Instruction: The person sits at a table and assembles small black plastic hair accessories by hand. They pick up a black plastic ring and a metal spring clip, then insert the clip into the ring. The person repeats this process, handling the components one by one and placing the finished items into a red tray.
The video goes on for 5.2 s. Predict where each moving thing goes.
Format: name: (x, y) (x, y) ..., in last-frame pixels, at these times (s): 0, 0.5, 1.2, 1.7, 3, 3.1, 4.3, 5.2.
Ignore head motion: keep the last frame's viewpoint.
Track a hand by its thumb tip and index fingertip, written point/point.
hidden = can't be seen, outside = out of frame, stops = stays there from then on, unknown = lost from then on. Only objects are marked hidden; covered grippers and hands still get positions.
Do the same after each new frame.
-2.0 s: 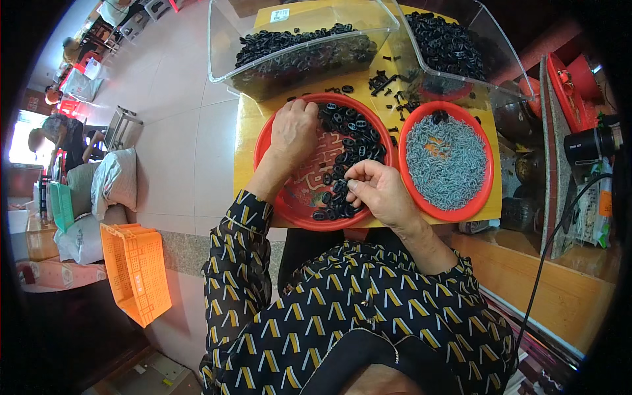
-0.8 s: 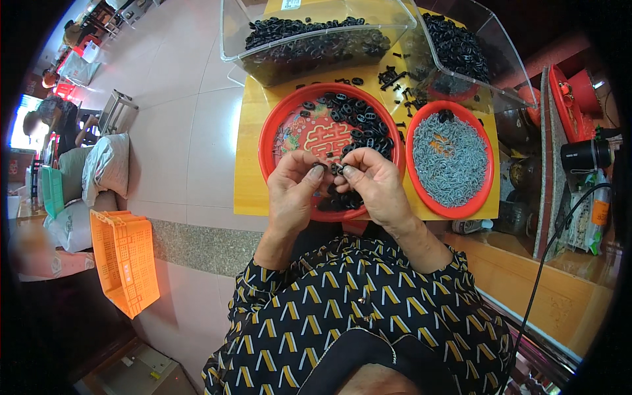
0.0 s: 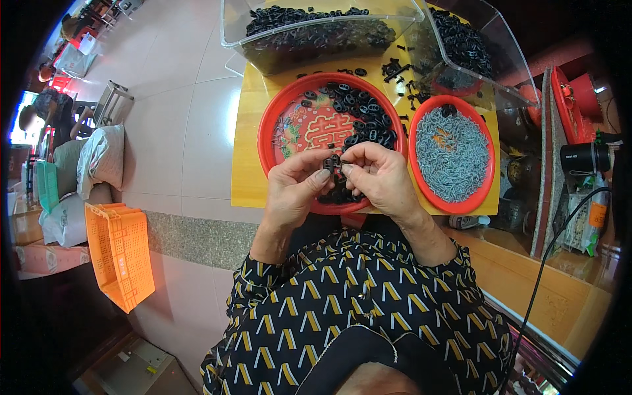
right hand: (346, 167)/(342, 160) (346, 171)/(341, 164) (348, 168)/(344, 163) (350, 171)/(348, 165) (351, 157)/(345, 156) (352, 156)/(345, 156) (346, 156)/(339, 163) (405, 115)/(400, 119)

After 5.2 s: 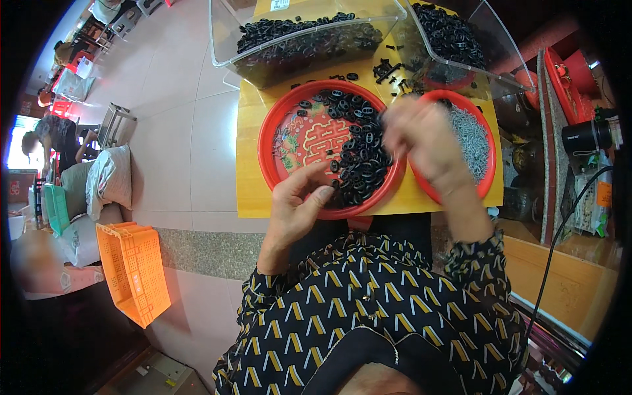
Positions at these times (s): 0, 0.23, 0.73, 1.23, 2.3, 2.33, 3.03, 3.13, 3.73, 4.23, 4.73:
left hand: (329, 191)/(326, 165) (305, 170)/(304, 155) (315, 149)/(308, 141) (297, 148)/(295, 139) (296, 153)/(297, 146) (300, 152)/(301, 146) (299, 147)/(297, 135) (300, 145)/(299, 134) (304, 159)/(303, 157) stops
right hand: (397, 115)/(393, 119) (439, 71)/(428, 71) (364, 128)/(366, 125) (354, 133)/(349, 128) (352, 137)/(346, 130) (352, 138)/(347, 130) (362, 122)/(362, 118) (365, 124)/(365, 119) (354, 132)/(350, 128) (352, 138)/(349, 133) (350, 141)/(346, 131)

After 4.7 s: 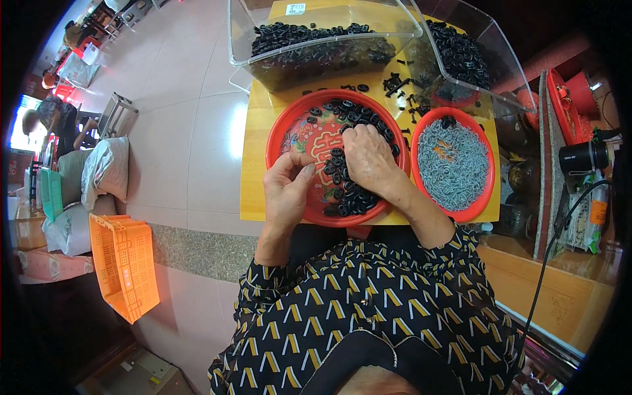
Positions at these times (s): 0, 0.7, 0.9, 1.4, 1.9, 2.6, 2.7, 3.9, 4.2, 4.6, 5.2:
black plastic oval ring: hidden (338, 178) (336, 178) (339, 179) (347, 174) (353, 188) (353, 188) (365, 170) (361, 169) (351, 171) (346, 174)
black plastic oval ring: hidden hidden hidden hidden hidden hidden hidden (347, 168) (346, 171) (333, 170) (333, 177)
small metal spring clip: hidden (327, 169) (330, 174) (336, 176) (343, 174) hidden hidden hidden hidden hidden hidden
left hand: (314, 166)/(312, 163) (321, 173)/(319, 160) (324, 176)/(322, 163) (332, 179)/(330, 170) (337, 177)/(340, 168) (344, 189)/(344, 192) (344, 189)/(345, 192) (347, 172)/(345, 164) (347, 178)/(346, 165) (336, 175)/(334, 165) (333, 187)/(332, 166)
right hand: (355, 151)/(352, 142) (342, 179)/(340, 173) (342, 181)/(341, 176) (343, 180)/(343, 177) (352, 175)/(350, 172) (357, 189)/(356, 184) (357, 190)/(356, 185) (372, 169)/(368, 162) (366, 167)/(361, 162) (360, 164)/(355, 163) (353, 177)/(352, 173)

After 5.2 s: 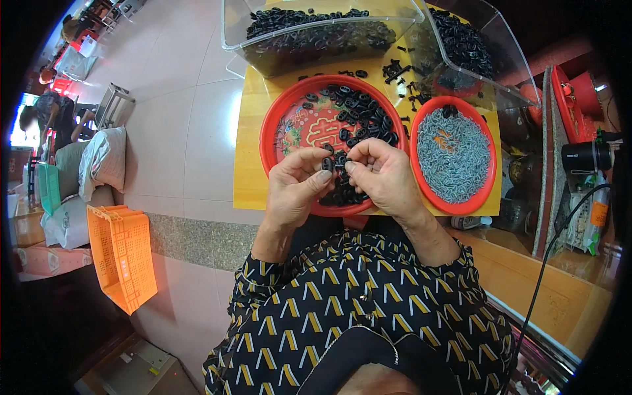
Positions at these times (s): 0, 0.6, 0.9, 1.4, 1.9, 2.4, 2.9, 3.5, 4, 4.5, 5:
black plastic oval ring: (328, 165) (336, 170) (337, 172) (339, 173) (339, 166) hidden hidden hidden hidden hidden hidden
left hand: (328, 175)/(327, 153) (339, 177)/(338, 159) (338, 179)/(337, 162) (343, 182)/(345, 165) (340, 175)/(340, 154) (331, 180)/(329, 154) (304, 161)/(309, 152) (318, 159)/(321, 145) (307, 155)/(316, 146) (334, 153)/(333, 152) (332, 153)/(334, 151)
right hand: (349, 165)/(348, 160) (345, 169)/(345, 166) (348, 170)/(345, 166) (349, 172)/(345, 167) (361, 156)/(352, 158) (358, 157)/(357, 160) (359, 136)/(360, 133) (352, 153)/(345, 148) (347, 159)/(345, 153) (345, 153)/(345, 154) (347, 159)/(343, 151)

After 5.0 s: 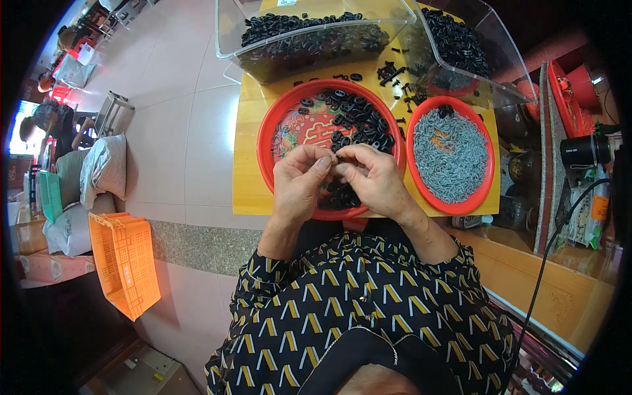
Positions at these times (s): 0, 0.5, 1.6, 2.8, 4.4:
black plastic oval ring: (342, 163) (339, 165) (341, 166) (362, 164) (342, 168)
left hand: (328, 158)/(330, 156) (325, 160)/(327, 164) (332, 164)/(335, 166) (317, 171)/(321, 157) (329, 179)/(330, 156)
right hand: (343, 163)/(338, 155) (344, 167)/(338, 160) (343, 165)/(340, 163) (363, 166)/(363, 161) (346, 171)/(347, 167)

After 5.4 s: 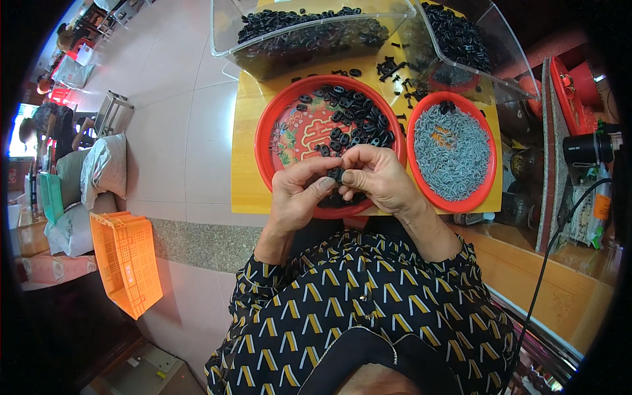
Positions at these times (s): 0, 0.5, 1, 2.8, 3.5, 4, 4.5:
left hand: (332, 180)/(337, 160) (334, 176)/(336, 156) (329, 175)/(330, 151) (284, 137)/(286, 127) (294, 136)/(290, 127) (289, 137)/(292, 128) (289, 135)/(284, 125)
right hand: (345, 174)/(341, 168) (341, 170)/(341, 167) (346, 167)/(344, 168) (345, 158)/(340, 151) (345, 162)/(343, 154) (348, 163)/(342, 154) (340, 149)/(335, 145)

